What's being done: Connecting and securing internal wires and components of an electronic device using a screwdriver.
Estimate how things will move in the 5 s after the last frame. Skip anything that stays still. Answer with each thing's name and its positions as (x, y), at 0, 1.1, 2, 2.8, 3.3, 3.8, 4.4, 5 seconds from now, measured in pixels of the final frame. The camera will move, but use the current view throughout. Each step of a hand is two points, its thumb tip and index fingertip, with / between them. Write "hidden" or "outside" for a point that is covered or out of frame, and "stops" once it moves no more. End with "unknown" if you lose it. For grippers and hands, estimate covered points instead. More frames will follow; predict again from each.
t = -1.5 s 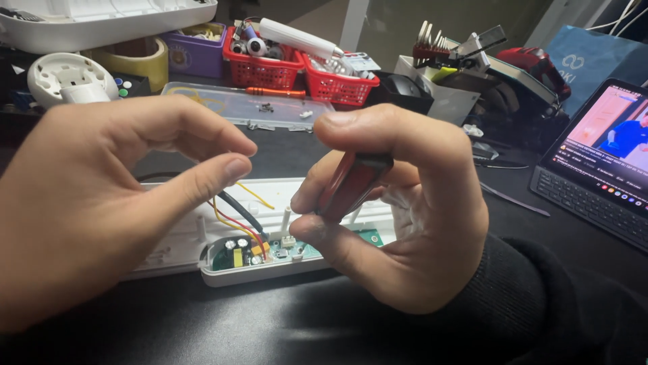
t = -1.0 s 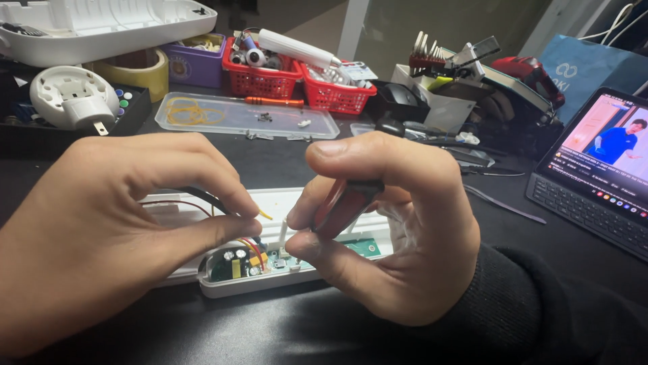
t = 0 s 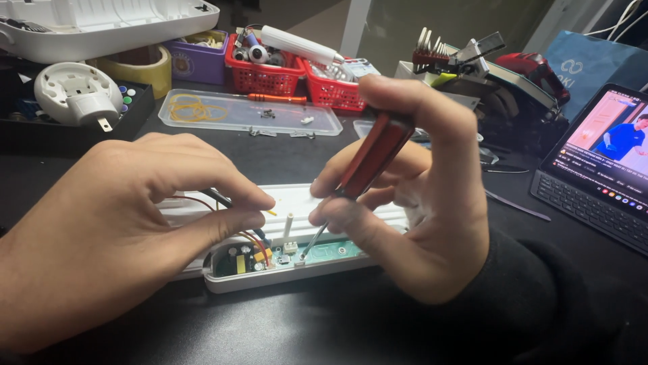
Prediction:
red-handled screwdriver: (356, 182) (386, 139) (392, 140) (415, 132) (423, 125) stops
left hand: (259, 224)/(268, 214) (255, 233)/(276, 195) (264, 228)/(260, 220) (260, 206)/(258, 195) unknown
right hand: (322, 207)/(376, 91) (355, 151)/(439, 43) (367, 150)/(450, 108) (392, 134)/(476, 86) (398, 129)/(488, 87) (398, 132)/(493, 84) (394, 132)/(487, 86) (400, 137)/(494, 66)

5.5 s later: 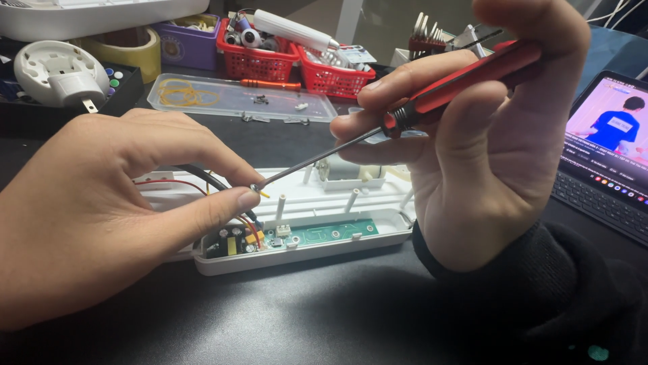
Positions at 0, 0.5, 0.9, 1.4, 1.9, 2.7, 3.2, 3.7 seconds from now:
left hand: (250, 200)/(260, 193) (249, 202)/(260, 194) (250, 200)/(262, 192) (250, 200)/(262, 194) (250, 203)/(262, 193) (253, 203)/(267, 189) (252, 203)/(268, 186) (254, 199)/(272, 179)
right hand: (486, 87)/(487, 13) (479, 97)/(480, 31) (481, 92)/(485, 29) (483, 93)/(482, 36) (486, 92)/(486, 48) (484, 91)/(487, 48) (486, 93)/(486, 48) (491, 87)/(492, 43)

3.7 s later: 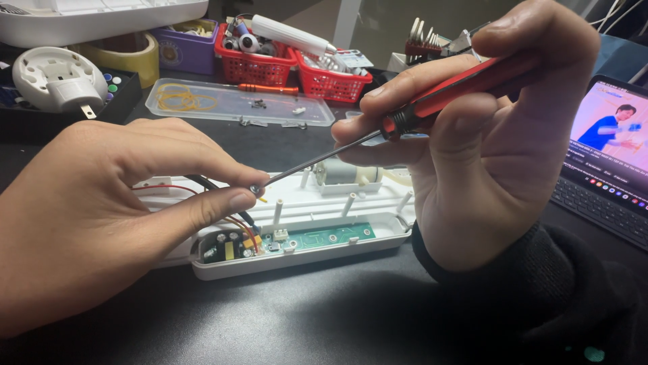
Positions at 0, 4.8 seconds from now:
right hand: (481, 97)/(483, 51) (464, 103)/(471, 51)

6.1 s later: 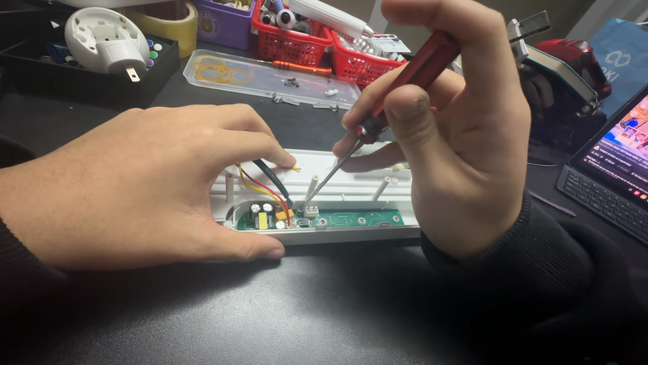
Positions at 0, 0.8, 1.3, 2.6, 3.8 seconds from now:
red-handled screwdriver: (383, 114) (384, 111) (386, 116) (388, 120) (441, 90)
left hand: (273, 257)/(287, 175) (275, 259)/(287, 177) (274, 259)/(287, 177) (278, 259)/(290, 177) (301, 198)/(295, 195)
right hand: (398, 86)/(399, 19) (401, 80)/(396, 13) (401, 91)/(399, 19) (412, 91)/(406, 30) (513, 56)/outside

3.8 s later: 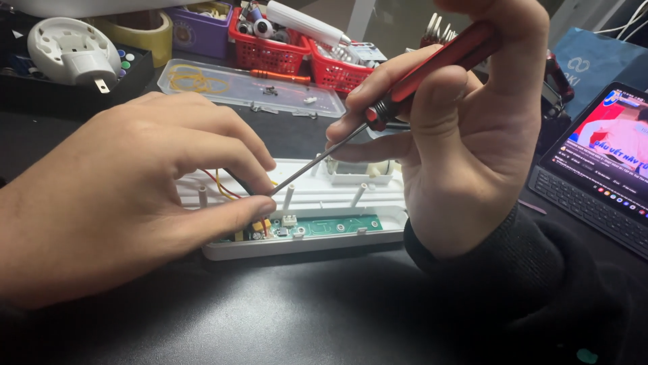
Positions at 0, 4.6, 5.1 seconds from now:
left hand: (269, 208)/(263, 206) (262, 216)/(268, 187) (260, 216)/(268, 188)
right hand: (450, 68)/(458, 3) (459, 70)/outside (455, 70)/outside

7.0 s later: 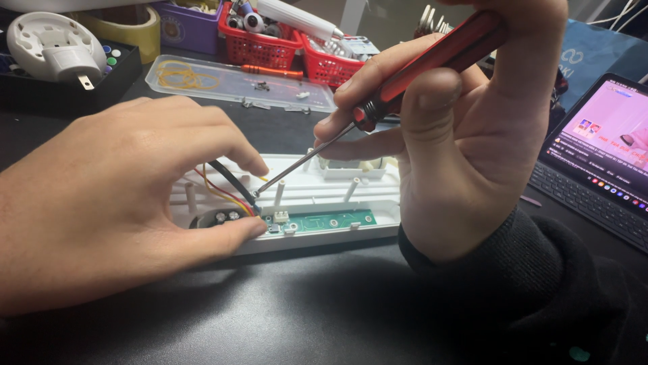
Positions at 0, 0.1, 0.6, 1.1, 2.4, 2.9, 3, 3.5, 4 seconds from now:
red-handled screwdriver: (385, 98) (383, 99) (368, 101) (356, 106) (330, 132) (325, 139) stops
small metal screw: (256, 194) (256, 195) (261, 192) (268, 202) (265, 218) (264, 220) (264, 220) (263, 221) (268, 219)
left hand: (255, 231)/(256, 181) (255, 239)/(250, 178) (256, 244)/(242, 178) (257, 245)/(236, 179) (253, 248)/(228, 183) (252, 248)/(230, 183) (253, 249)/(230, 183) (251, 248)/(231, 185) (258, 248)/(234, 184)
right hand: (421, 72)/outside (423, 70)/outside (395, 72)/(413, 5) (374, 84)/(388, 19) (342, 110)/(345, 40) (335, 123)/(341, 50) (335, 123)/(341, 51) (321, 118)/(335, 42) (322, 130)/(341, 31)

